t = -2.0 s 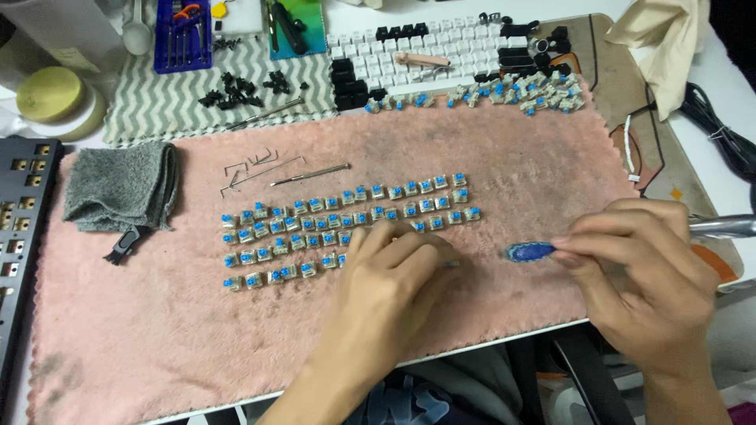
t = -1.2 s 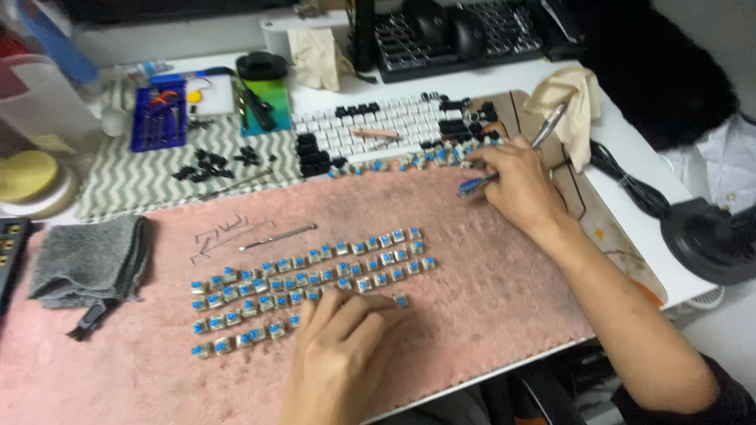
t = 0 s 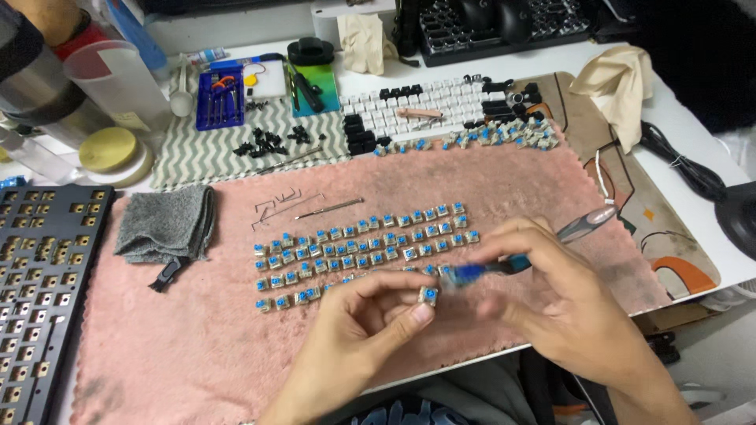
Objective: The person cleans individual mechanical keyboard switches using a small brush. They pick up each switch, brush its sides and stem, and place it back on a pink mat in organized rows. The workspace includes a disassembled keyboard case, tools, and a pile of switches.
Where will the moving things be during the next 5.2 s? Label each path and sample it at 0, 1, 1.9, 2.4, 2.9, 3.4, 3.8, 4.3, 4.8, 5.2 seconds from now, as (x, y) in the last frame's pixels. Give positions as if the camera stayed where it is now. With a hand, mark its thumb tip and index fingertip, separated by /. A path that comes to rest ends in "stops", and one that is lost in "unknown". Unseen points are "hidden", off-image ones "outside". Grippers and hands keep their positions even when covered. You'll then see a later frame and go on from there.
blue and gray toothbrush: (537, 248) (521, 268) (523, 254) (520, 259) (535, 254) (547, 248) (559, 238) (536, 246) (520, 257) (515, 265)
blue-stem keyboard switch: (428, 295) (410, 310) (406, 279) (405, 279) (410, 277) (413, 282) (412, 268) (408, 289) (427, 287) (433, 284)
left hand: (429, 316)/(436, 286) (417, 316)/(424, 295) (409, 289)/(414, 264) (394, 278)/(423, 265) (399, 273)/(417, 291) (404, 281)/(431, 271) (406, 281)/(416, 251) (408, 305)/(387, 268) (423, 309)/(389, 253) (425, 300)/(403, 251)
right hand: (475, 310)/(473, 263) (445, 309)/(432, 287) (440, 285)/(432, 265) (438, 289)/(428, 278) (440, 291)/(435, 274) (457, 275)/(456, 267) (464, 262)/(460, 249) (456, 276)/(436, 262) (450, 305)/(449, 247) (451, 295)/(434, 271)

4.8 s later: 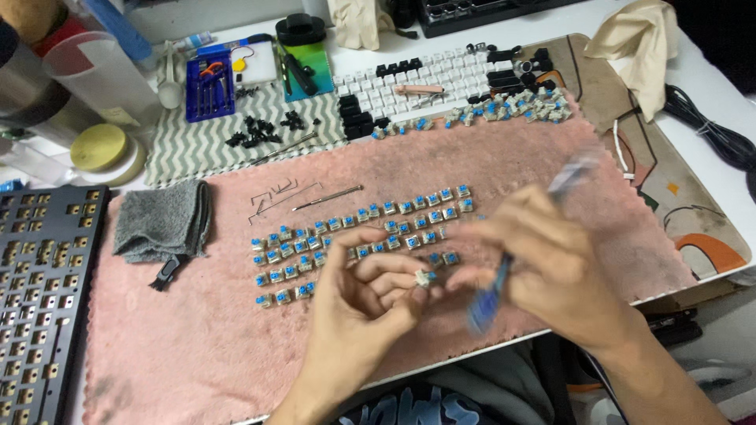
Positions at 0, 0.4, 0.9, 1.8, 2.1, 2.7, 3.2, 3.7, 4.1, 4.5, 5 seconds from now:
blue and gray toothbrush: (526, 242) (519, 251) (516, 232) (550, 98) (524, 209) (582, 194) (537, 216) (554, 254) (552, 246) (535, 240) (527, 240)
blue-stem keyboard switch: (425, 277) (433, 274) (467, 250) stops
blue-stem keyboard switch: hidden hidden hidden hidden (449, 220) (388, 248) (417, 286) (415, 280) (419, 280) stops
left hand: (423, 299)/(386, 242) (425, 290)/(401, 240) (366, 250)/(359, 223) (356, 250)/(356, 239) (389, 273)/(404, 237) (379, 266)/(391, 236) (412, 301)/(417, 275) (412, 297)/(410, 270) (416, 293)/(420, 269) (417, 292)/(423, 265) (419, 296)/(417, 261)
right hand: (452, 294)/(448, 233) (452, 285)/(433, 260) (493, 271)/(476, 257) (501, 129)/(509, 116) (455, 234)/(454, 209) (538, 233)/(548, 165) (510, 246)/(497, 238) (474, 268)/(466, 262) (468, 269)/(461, 261) (463, 276)/(454, 262) (458, 278)/(449, 269)

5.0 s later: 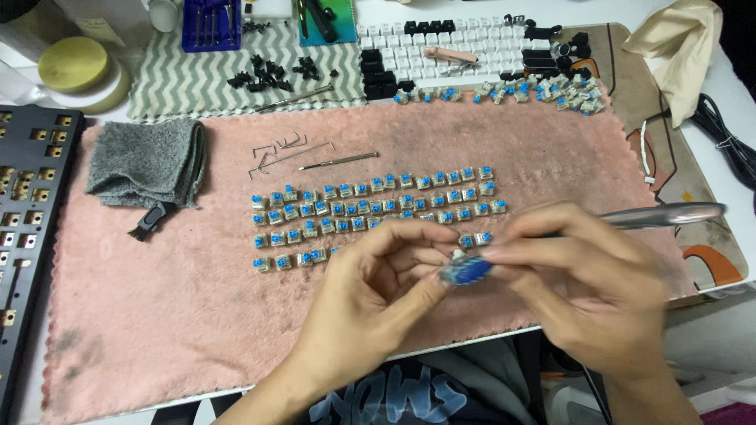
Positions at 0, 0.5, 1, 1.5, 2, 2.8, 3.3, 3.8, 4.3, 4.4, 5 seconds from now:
blue and gray toothbrush: (585, 234) (573, 222) (555, 211) (538, 219) (568, 206) (558, 203) (593, 202) (554, 240) (607, 203) (613, 209) (627, 209)
blue-stem keyboard switch: (456, 259) (430, 268) (418, 259) (412, 250) (427, 242) (428, 240) (428, 237) (465, 280) (520, 247) (529, 242) (569, 218)
left hand: (452, 280)/(451, 241) (440, 284)/(414, 227) (424, 271)/(418, 222) (423, 282)/(395, 192) (431, 275)/(384, 186) (429, 268)/(398, 170) (429, 262)/(416, 195) (462, 299)/(443, 252) (463, 276)/(468, 267) (458, 275)/(456, 265) (467, 243)/(460, 234)
right hand: (496, 265)/(488, 254) (495, 250)/(484, 246) (480, 242)/(470, 235) (456, 258)/(449, 250) (499, 225)/(499, 215) (488, 226)/(485, 218) (513, 230)/(521, 205) (494, 290)/(472, 284) (564, 233)/(534, 236) (564, 247)/(543, 229) (560, 233)/(559, 217)

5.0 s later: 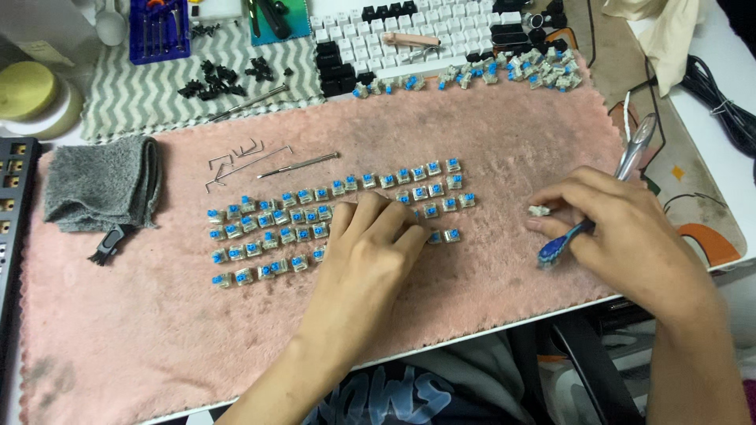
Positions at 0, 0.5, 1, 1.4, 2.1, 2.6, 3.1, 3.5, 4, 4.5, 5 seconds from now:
blue and gray toothbrush: (605, 195) (532, 211) (537, 204) (544, 202) (513, 54) (507, 105) (464, 252) (527, 242) (494, 258) (511, 227) (523, 212)
blue-stem keyboard switch: (539, 211) (473, 226) (465, 223) (475, 225) stops
left hand: (429, 246)/(423, 236) (413, 243)/(421, 228) (413, 241)/(430, 223) (419, 246)/(423, 233) (366, 266)/(363, 251) (363, 255)/(360, 224) (382, 294)/(397, 277) (386, 318)/(382, 280) (373, 306)/(365, 272) (385, 299)/(381, 272) (383, 303)/(381, 268)
right hand: (535, 225)/(534, 207) (517, 249)/(455, 217) (503, 233)/(458, 215) (498, 236)/(465, 218) (448, 88)/(458, 58) (448, 128)/(444, 120) (394, 285)/(406, 256) (460, 303)/(443, 278) (402, 312)/(399, 284) (429, 276)/(428, 255) (431, 253)/(434, 232)

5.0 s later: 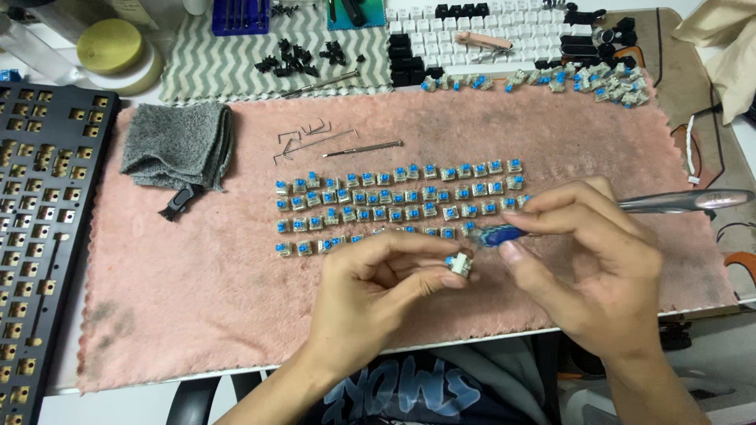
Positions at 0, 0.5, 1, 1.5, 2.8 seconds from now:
blue and gray toothbrush: (612, 210) (612, 216) (630, 238) (621, 220) (562, 232)
blue-stem keyboard switch: (458, 263) (464, 273) (461, 264) (475, 265) (448, 268)
left hand: (456, 283)/(454, 250) (463, 292)/(467, 254) (453, 276)/(477, 256) (466, 277)/(486, 254) (432, 278)/(452, 260)
right hand: (505, 242)/(512, 222) (498, 271)/(505, 246) (499, 287)/(515, 266) (509, 267)/(522, 249) (515, 280)/(536, 213)

